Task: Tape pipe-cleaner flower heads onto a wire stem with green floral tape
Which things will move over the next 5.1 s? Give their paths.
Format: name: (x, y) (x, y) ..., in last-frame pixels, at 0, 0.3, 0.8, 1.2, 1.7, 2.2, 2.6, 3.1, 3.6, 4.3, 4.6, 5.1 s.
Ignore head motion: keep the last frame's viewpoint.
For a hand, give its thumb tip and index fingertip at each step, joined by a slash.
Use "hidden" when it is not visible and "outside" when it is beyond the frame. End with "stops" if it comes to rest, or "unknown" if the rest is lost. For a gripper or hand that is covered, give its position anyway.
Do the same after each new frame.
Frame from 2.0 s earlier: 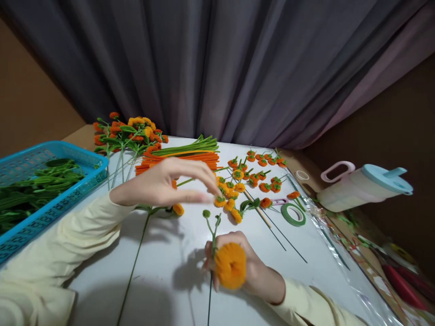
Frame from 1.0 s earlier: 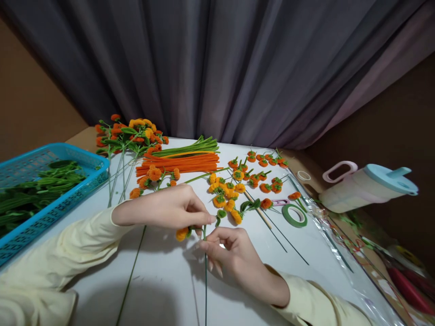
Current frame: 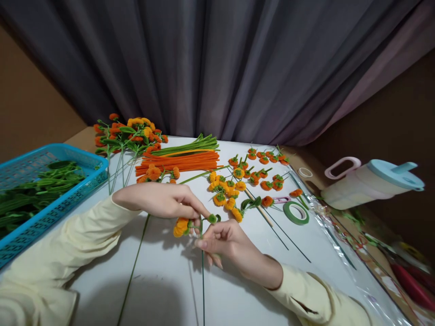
green wire stem with yellow flower and bud: (202, 239) (201, 236) (205, 237) (204, 237) (206, 237) (207, 236) (207, 236) (208, 236) (207, 236) (209, 235) (209, 236) (211, 240)
yellow pipe-cleaner flower head: (237, 214) (237, 214) (237, 214) (237, 214) hidden hidden hidden hidden hidden (252, 211) (237, 211) (229, 217)
left hand: (199, 218)/(206, 235) (205, 216)/(201, 233) (209, 218)/(199, 239) (209, 223)/(200, 243) (213, 222)/(199, 245) (216, 212)/(211, 237) (212, 216)/(209, 238) (217, 218)/(209, 235) (216, 222)/(207, 233) (219, 220)/(208, 231) stops
right hand: (196, 245)/(202, 254) (196, 244)/(207, 255) (201, 248)/(211, 253) (202, 249)/(208, 255) (215, 204)/(220, 222) (217, 209)/(218, 217) (217, 205)/(213, 215) (206, 251)/(216, 256) unknown

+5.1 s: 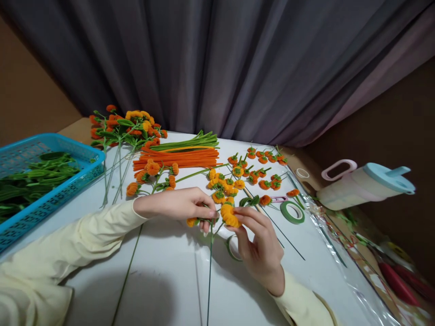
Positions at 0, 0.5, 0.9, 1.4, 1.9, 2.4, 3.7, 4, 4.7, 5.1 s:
green wire stem with yellow flower and bud: (211, 237) (213, 238) (215, 238) (212, 239) (211, 241) (212, 241) (214, 248) (213, 249) (216, 252) (218, 252)
yellow pipe-cleaner flower head: (230, 216) (225, 213) (219, 216) (218, 215) (217, 217) (217, 217) (225, 225) stops
left hand: (219, 216)/(211, 227) (224, 208)/(214, 224) (228, 206)/(225, 205) (226, 226)/(219, 216) (225, 228)/(217, 218) (226, 226)/(217, 218) (231, 236)/(228, 229) (230, 232)/(223, 223) (197, 249)/(193, 252) (223, 243)/(226, 238)
right hand: (239, 224)/(235, 220) (233, 222)/(228, 216) (227, 223)/(221, 218) (218, 239)/(224, 234) (213, 237)/(217, 243) (213, 236)/(212, 243) (212, 247)/(210, 248) (214, 244)/(210, 258) (217, 246)/(216, 262) (220, 244)/(223, 260)

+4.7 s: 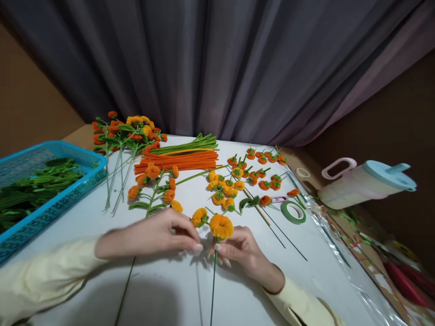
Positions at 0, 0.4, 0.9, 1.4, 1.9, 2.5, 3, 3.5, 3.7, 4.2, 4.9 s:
green wire stem with yellow flower and bud: (215, 252) (218, 252) (217, 252) (219, 252) (218, 257) (219, 264) (216, 263) (223, 259) (220, 255) stops
yellow pipe-cleaner flower head: (221, 226) (222, 224) (223, 222) (226, 223) (227, 232) (226, 242) (225, 241) (229, 237) (227, 231) (231, 233) (230, 225)
left hand: (196, 249)/(193, 253) (222, 243)/(225, 238) (224, 239)/(223, 236) (227, 238)/(225, 236) (226, 251)/(229, 249) (225, 262)/(232, 233) (224, 258)/(237, 229) (233, 252)/(243, 233) (231, 248)/(238, 233) (230, 252)/(235, 235) (231, 239)/(234, 241)
right hand: (216, 246)/(216, 262) (219, 244)/(223, 260) (217, 246)/(220, 253) (221, 249)/(226, 254) (220, 255)/(224, 259) (221, 267)/(223, 267) (219, 266)/(224, 267) (219, 263)/(220, 260) (220, 253)/(223, 263) (225, 253)/(231, 266) (220, 250)/(230, 256)

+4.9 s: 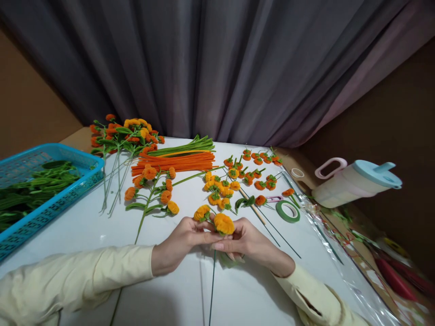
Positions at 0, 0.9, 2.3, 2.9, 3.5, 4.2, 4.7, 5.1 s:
left hand: (224, 236)/(227, 238) (225, 237)/(225, 240) (225, 236)/(218, 243) (224, 236)/(221, 244) (225, 236)/(222, 240) (225, 237)/(227, 236) (225, 237)/(226, 238) (227, 241)/(232, 237)
right hand: (214, 248)/(224, 253) (214, 248)/(225, 248) (214, 247)/(221, 245) (214, 245)/(222, 245) (215, 245)/(222, 248) (219, 246)/(227, 249) (219, 243)/(227, 250) (221, 247)/(232, 251)

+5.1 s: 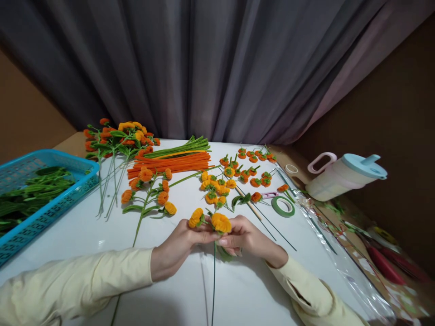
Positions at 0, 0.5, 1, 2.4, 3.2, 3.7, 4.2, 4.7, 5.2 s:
green wire stem with yellow flower and bud: (215, 249) (215, 257) (212, 263) (219, 254) (219, 257) (221, 266) (216, 259) (217, 249) (216, 248)
yellow pipe-cleaner flower head: (221, 223) (224, 235) (223, 243) (238, 221) (239, 224) (247, 252) (227, 234) (226, 228) (224, 226)
left hand: (222, 237)/(227, 233) (223, 253)/(230, 229) (226, 258)/(234, 224) (225, 238)/(232, 261) (229, 239)/(228, 262) (233, 255)/(221, 272) unknown
right hand: (217, 243)/(229, 246) (216, 259)/(226, 262) unknown

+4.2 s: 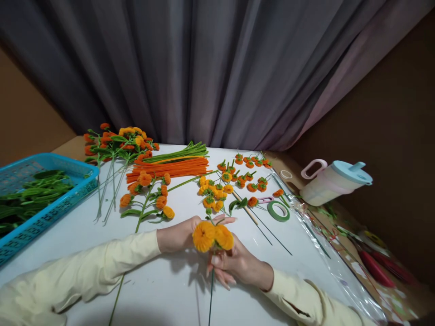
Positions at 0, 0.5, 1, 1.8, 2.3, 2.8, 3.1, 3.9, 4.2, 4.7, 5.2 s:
green wire stem with yellow flower and bud: (213, 262) (214, 252) (214, 252) (211, 252) (211, 252) (211, 257) (210, 260) stops
yellow pipe-cleaner flower head: (224, 237) (223, 231) (221, 230) (210, 231) (206, 225) (216, 233) (224, 244) (220, 236) (223, 239) (220, 232) (218, 230)
right hand: (210, 260)/(208, 272) (211, 251)/(209, 263) (209, 249)/(210, 263) (206, 247)/(212, 263) (207, 246)/(216, 261) (206, 249)/(209, 264) (205, 252)/(214, 268) (206, 251)/(206, 265) (207, 253)/(208, 268) (206, 251)/(212, 279) (206, 246)/(209, 277)

